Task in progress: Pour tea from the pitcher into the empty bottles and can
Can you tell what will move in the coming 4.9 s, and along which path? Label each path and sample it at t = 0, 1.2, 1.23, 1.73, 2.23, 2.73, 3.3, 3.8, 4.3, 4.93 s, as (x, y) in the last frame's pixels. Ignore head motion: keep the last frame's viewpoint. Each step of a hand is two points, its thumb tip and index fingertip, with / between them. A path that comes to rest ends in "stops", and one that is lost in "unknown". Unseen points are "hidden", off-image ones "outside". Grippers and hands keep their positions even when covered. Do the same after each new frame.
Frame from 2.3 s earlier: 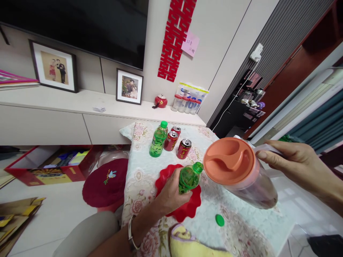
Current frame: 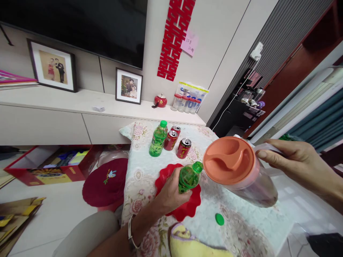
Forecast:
clear pitcher with orange lid: (240, 172) (240, 171) (240, 171) (237, 172) (239, 173) (238, 171) (237, 175) (244, 179) (244, 180) (254, 185)
right hand: (253, 153)/(257, 163) (254, 153)/(256, 163) (254, 153)/(255, 163) (256, 156)/(265, 169) (263, 155)/(268, 169) (267, 169)/(265, 182) (258, 171)/(254, 181) (252, 170)/(249, 177) (253, 170)/(248, 177) (261, 176)/(254, 184)

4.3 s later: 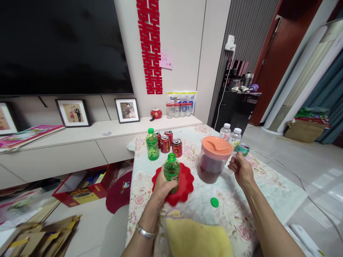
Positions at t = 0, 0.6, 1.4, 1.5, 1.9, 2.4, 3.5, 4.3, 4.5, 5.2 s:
green bottle cap: (214, 202) (214, 202) (214, 202) (214, 202) (214, 202) hidden (173, 157) stops
right hand: (236, 151)/(234, 158) (236, 153)/(237, 163) (239, 157)/(238, 161) (248, 159)/(247, 161) (202, 250)/(189, 233) (206, 219)/(199, 212) (175, 158)/(167, 159) (170, 158)/(171, 159) (168, 157)/(172, 158) (172, 157)/(175, 161)

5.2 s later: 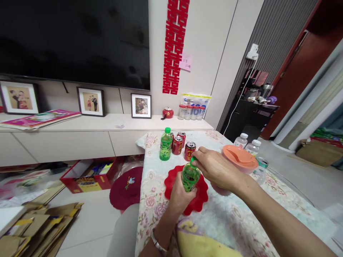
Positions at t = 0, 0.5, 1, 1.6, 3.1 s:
right hand: (194, 161)/(196, 165) (197, 159)/(195, 165) (193, 160)/(197, 167) (192, 161)/(196, 163) (191, 164)/(190, 159)

